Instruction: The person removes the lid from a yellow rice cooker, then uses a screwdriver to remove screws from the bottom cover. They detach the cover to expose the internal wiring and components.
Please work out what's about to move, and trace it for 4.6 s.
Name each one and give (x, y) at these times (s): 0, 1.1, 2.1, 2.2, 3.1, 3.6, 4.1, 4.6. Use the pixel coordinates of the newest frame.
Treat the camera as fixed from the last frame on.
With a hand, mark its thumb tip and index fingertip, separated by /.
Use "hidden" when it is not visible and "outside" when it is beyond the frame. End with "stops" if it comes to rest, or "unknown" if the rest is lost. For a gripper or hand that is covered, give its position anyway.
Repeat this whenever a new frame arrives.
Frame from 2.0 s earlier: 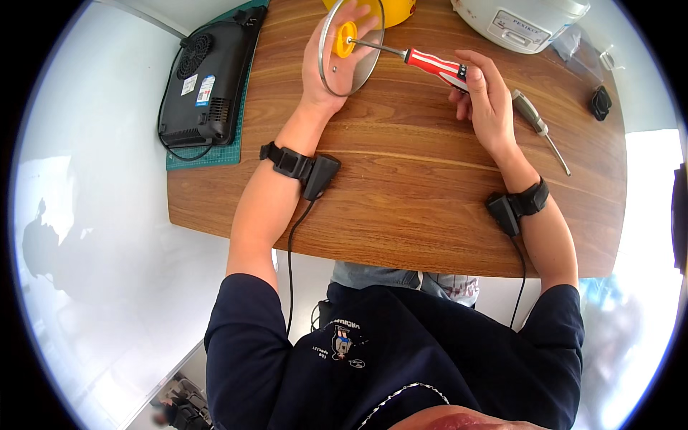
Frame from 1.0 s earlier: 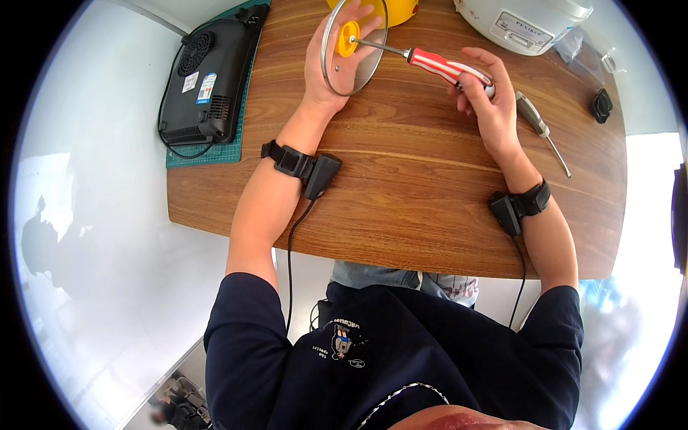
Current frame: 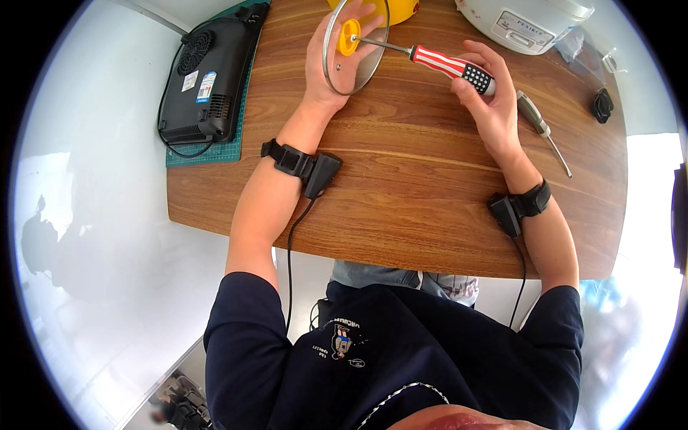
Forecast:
round glass lid: (356, 41) (352, 41) (355, 42) (357, 42) (360, 45) (360, 48) (366, 46) (373, 45)
yellow lid knob: (348, 38) (346, 38) (348, 40) (350, 40) (354, 44) (352, 47) (348, 48) (330, 49)
stars-and-stripes screwdriver: (428, 58) (422, 62) (429, 60) (430, 60) (434, 61) (435, 62) (438, 61) (443, 61)
small metal screw: (354, 38) (351, 38) (355, 40) (357, 40) (361, 44) (360, 46) (366, 45) (372, 43)
left hand: (331, 19)/(357, 1) (325, 21)/(353, 3) (374, 39)/(361, 4) (377, 40)/(366, 6) (335, 23)/(368, 19) (336, 27)/(364, 29) (333, 25)/(360, 25) (334, 27)/(346, 2)
right hand: (457, 72)/(467, 42) (455, 76)/(453, 58) (460, 74)/(462, 46) (462, 73)/(463, 46) (465, 74)/(466, 52) (467, 72)/(465, 54) (473, 71)/(469, 55) (477, 70)/(474, 56)

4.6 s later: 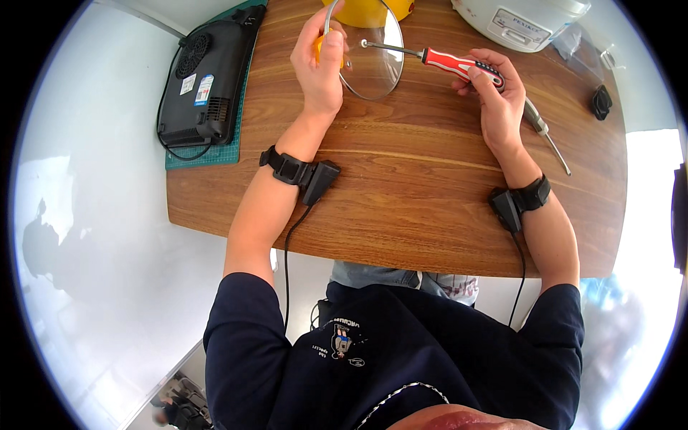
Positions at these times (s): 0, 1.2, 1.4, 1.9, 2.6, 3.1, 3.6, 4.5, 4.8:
round glass lid: (365, 45) (375, 48) (387, 53) (404, 79) (416, 88) (416, 89) (415, 86) (412, 95) (412, 96)
yellow lid knob: (323, 49) (317, 51) (320, 51) (350, 60) (364, 57) stops
stars-and-stripes screwdriver: (437, 59) (470, 42) (460, 45) (456, 52) stops
small metal screw: (364, 43) (375, 46) (387, 51) (404, 77) (416, 87) (416, 88) (415, 85) (414, 94) (414, 95)
left hand: (326, 28)/(338, 2) (331, 35)/(337, 18) (335, 36)/(345, 21) (360, 43)/(376, 36) (377, 51)/(384, 40) (378, 54)/(386, 40) (377, 50)/(383, 38) (375, 52)/(388, 46) (376, 53)/(390, 47)
right hand: (472, 68)/(469, 54) (495, 55)/(493, 45) (479, 57)/(484, 47) (470, 68)/(474, 55) (452, 80)/(448, 68) (448, 86)/(443, 77) (442, 87)/(437, 76) stops

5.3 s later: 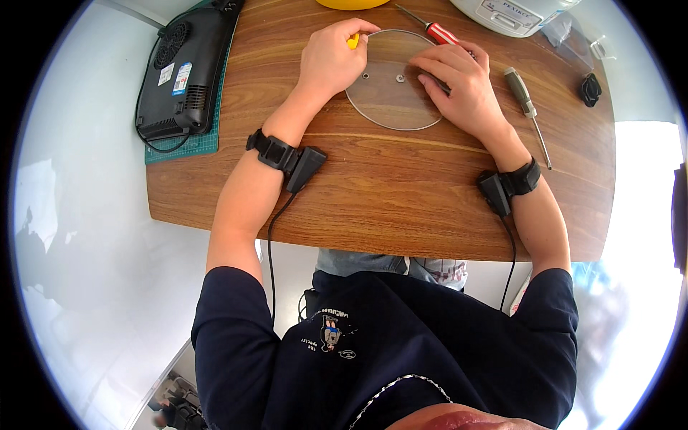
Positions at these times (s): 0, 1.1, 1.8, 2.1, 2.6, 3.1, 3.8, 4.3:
yellow lid knob: (353, 41) (346, 36) (350, 37) (349, 37) (349, 36) (349, 38) (343, 33) (342, 28)
small metal screw: (400, 78) (399, 80) (401, 80) (399, 81) (401, 81) (411, 83) (417, 79) hidden
left hand: (365, 35)/(376, 31) (365, 34)/(378, 32) (368, 34)/(380, 32) (367, 34)/(379, 31) (367, 34)/(379, 32) (362, 33)/(380, 30) (362, 31)/(361, 18) (370, 34)/(352, 1)
right hand: (426, 74)/(418, 63) (409, 80)/(410, 77) (409, 83)/(406, 77) (411, 81)/(406, 76) (414, 79)/(407, 74) (426, 86)/(421, 79) (422, 73)/(424, 68) (419, 72)/(421, 65)

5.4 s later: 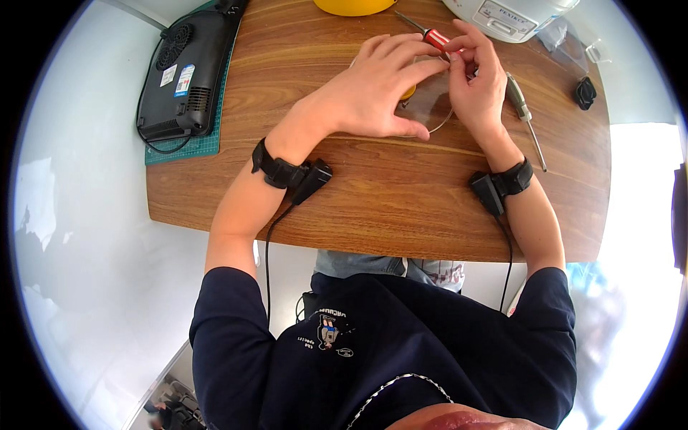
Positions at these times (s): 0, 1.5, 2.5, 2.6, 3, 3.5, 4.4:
round glass lid: (406, 89) (295, 40) (275, 13) (275, 10) (276, 6) stops
yellow lid knob: (407, 92) (295, 27) (275, 8) (275, 5) stops
yellow rice cooker pot: (355, 5) (355, 5) (355, 5) (355, 5) (355, 5) (355, 5) outside
left hand: (422, 127)/(446, 69) (335, 50)/(350, 34) (296, 30)/(296, 21) (297, 30)/(296, 19) (311, 25)/(301, 9) outside outside

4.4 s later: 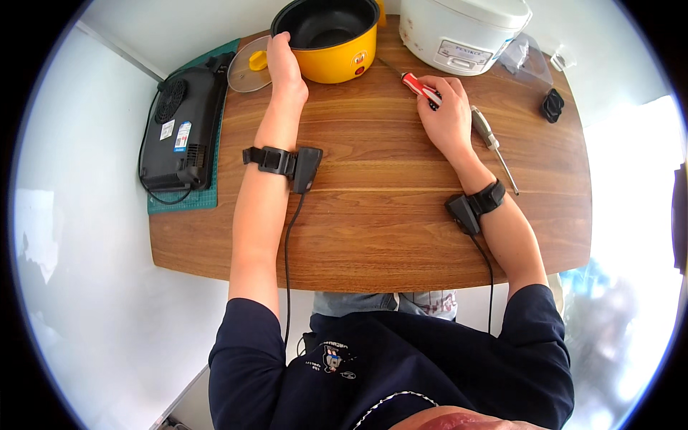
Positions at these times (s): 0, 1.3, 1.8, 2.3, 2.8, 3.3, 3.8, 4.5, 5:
yellow rice cooker pot: (328, 37) (360, 73) (364, 73) (364, 73) (366, 76) (367, 75) (364, 73) (360, 64) (331, 65)
left hand: (285, 31)/(290, 29) (286, 66)/(313, 50) (290, 65)/(317, 48) (290, 65)/(317, 47) (295, 61)/(315, 45) (293, 62)/(313, 49) (287, 58)/(303, 37) (379, 101)/(366, 88) (275, 53)/(290, 55)
right hand: (422, 97)/(421, 81) (380, 122)/(415, 65) (384, 120)/(419, 66) (382, 119)/(418, 65) (384, 119)/(415, 63) (381, 119)/(414, 64) (382, 121)/(418, 65) (383, 123)/(413, 66) (414, 105)/(416, 70)

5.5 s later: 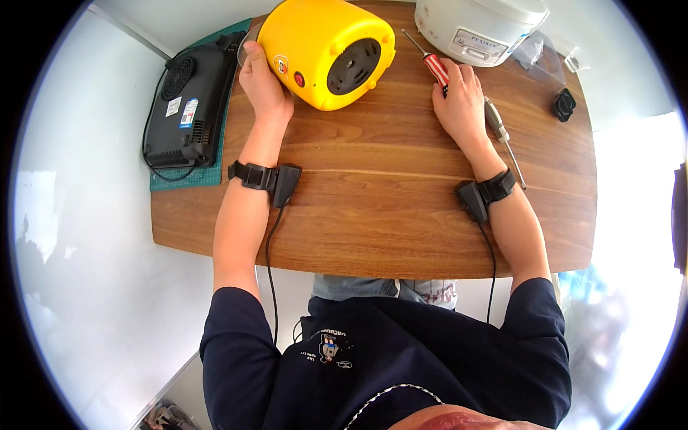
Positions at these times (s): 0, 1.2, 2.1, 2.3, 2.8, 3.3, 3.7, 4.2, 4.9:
stars-and-stripes screwdriver: (434, 66) (415, 75) (402, 83) stops
left hand: (247, 45)/(274, 36) (251, 55)/(269, 57) (248, 57)/(271, 47) stops
right hand: (440, 85)/(443, 60) (428, 94)/(425, 73) (419, 98)/(414, 79) stops

